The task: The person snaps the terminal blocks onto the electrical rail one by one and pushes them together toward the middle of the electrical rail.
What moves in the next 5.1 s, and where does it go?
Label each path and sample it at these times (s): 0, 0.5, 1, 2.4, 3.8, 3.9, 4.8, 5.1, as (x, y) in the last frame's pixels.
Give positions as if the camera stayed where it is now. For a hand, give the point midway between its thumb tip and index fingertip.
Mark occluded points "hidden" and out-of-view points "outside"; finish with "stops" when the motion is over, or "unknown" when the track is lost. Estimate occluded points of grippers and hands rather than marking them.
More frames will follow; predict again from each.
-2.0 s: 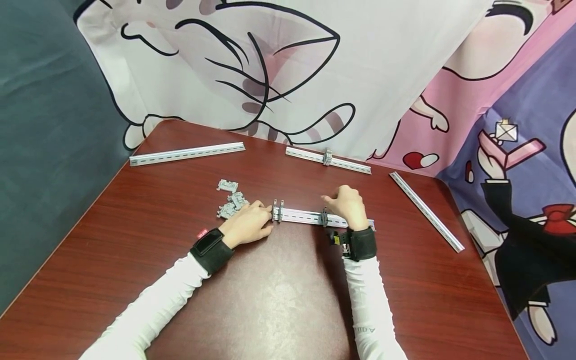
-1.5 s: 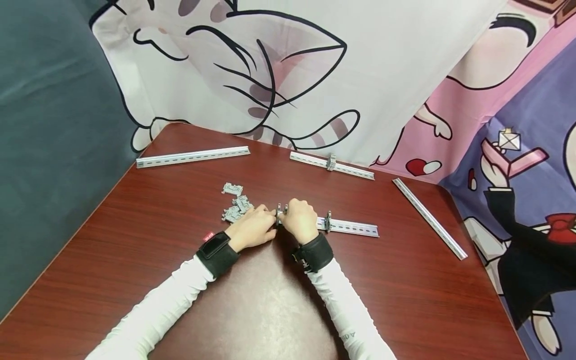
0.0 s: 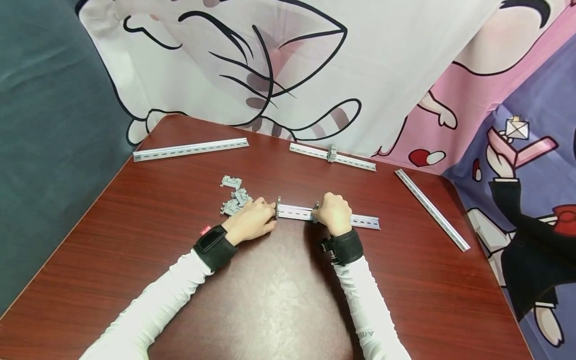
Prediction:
gray terminal block: (277, 207) (277, 207) (277, 207) (282, 206) (303, 207) (304, 206) (315, 212) (316, 212)
right hand: (312, 214) (319, 215) (320, 211) (273, 211) (295, 214) (297, 215) (310, 215) (311, 215)

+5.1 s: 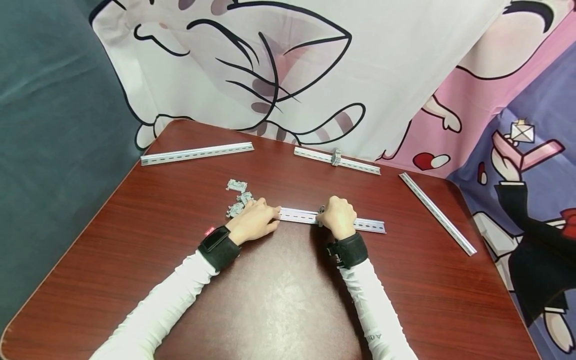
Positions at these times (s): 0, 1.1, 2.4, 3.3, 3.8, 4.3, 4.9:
slotted metal rail: (332, 220) (332, 221) (337, 209) (338, 185) (338, 177) (337, 172) (337, 171)
gray terminal block: hidden (331, 216) (335, 205) (336, 183) (336, 175) (335, 170) (336, 170)
gray terminal block: (321, 215) (327, 217) (333, 205) (333, 183) (333, 175) (333, 170) (333, 170)
gray terminal block: hidden (335, 214) (338, 203) hidden hidden hidden hidden
left hand: (271, 224) (268, 212) (214, 245) (207, 247) stops
right hand: (316, 218) (325, 218) (329, 204) (331, 180) (331, 172) (331, 166) (331, 166)

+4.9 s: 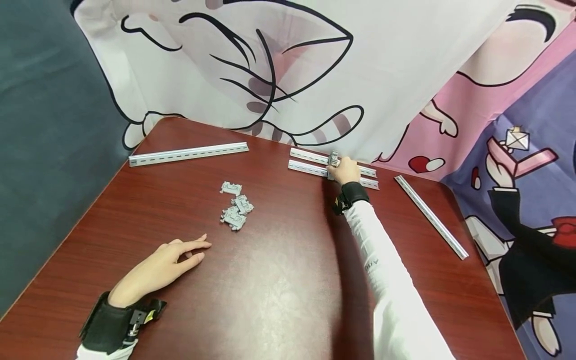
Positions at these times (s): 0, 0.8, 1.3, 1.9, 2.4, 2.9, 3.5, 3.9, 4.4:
slotted metal rail: (431, 217) (431, 217) (430, 217) (427, 224) hidden hidden (399, 224) (394, 222) (384, 218)
right hand: (328, 169) (399, 196) (396, 201) (391, 209) unknown

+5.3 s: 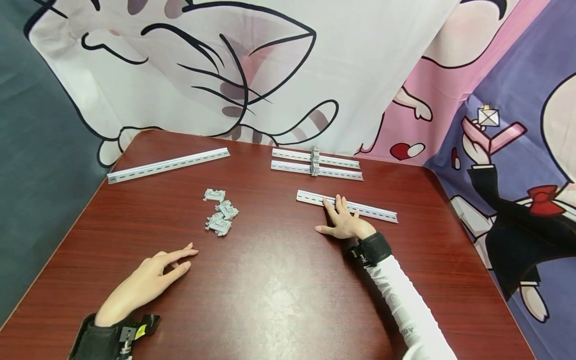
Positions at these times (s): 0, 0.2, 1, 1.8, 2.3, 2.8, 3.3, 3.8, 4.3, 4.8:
slotted metal rail: (347, 206) (343, 205) hidden (321, 206) (317, 209) (313, 212) (310, 215) stops
gray terminal block: (218, 223) (218, 223) (218, 223) (218, 223) (218, 223) (218, 223) (218, 223) (219, 221) (235, 214) (257, 204)
left hand: (188, 257) (188, 257) (188, 257) (187, 257) (189, 258) (190, 253) (198, 233) (211, 227) (225, 217) (251, 202)

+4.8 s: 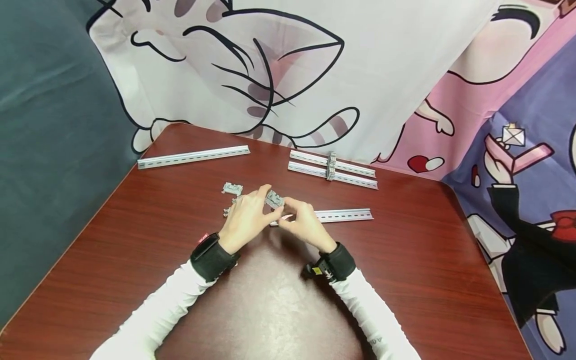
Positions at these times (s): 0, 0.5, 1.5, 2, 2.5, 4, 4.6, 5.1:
gray terminal block: (275, 200) (283, 215) (274, 214) (275, 213) (276, 213) (276, 213) (275, 216) (274, 219)
left hand: (269, 198) (267, 218) (265, 238) (264, 241) (265, 241) (265, 243) (264, 241) (238, 208)

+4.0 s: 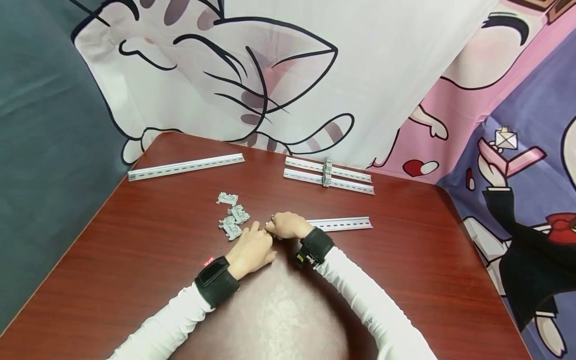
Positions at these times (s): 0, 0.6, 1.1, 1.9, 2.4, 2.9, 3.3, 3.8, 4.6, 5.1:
gray terminal block: (230, 228) (230, 228) (235, 224) (242, 218) (264, 218) (280, 225) (292, 221) (289, 225) (287, 222) (287, 221)
left hand: (263, 253) (261, 251) (234, 218) (234, 216) (256, 221) (270, 226) (263, 229) (262, 244) stops
right hand: (264, 232) (265, 231) (267, 233) (281, 211) (276, 209) (272, 223) (284, 222) (283, 223) (282, 227) (280, 226)

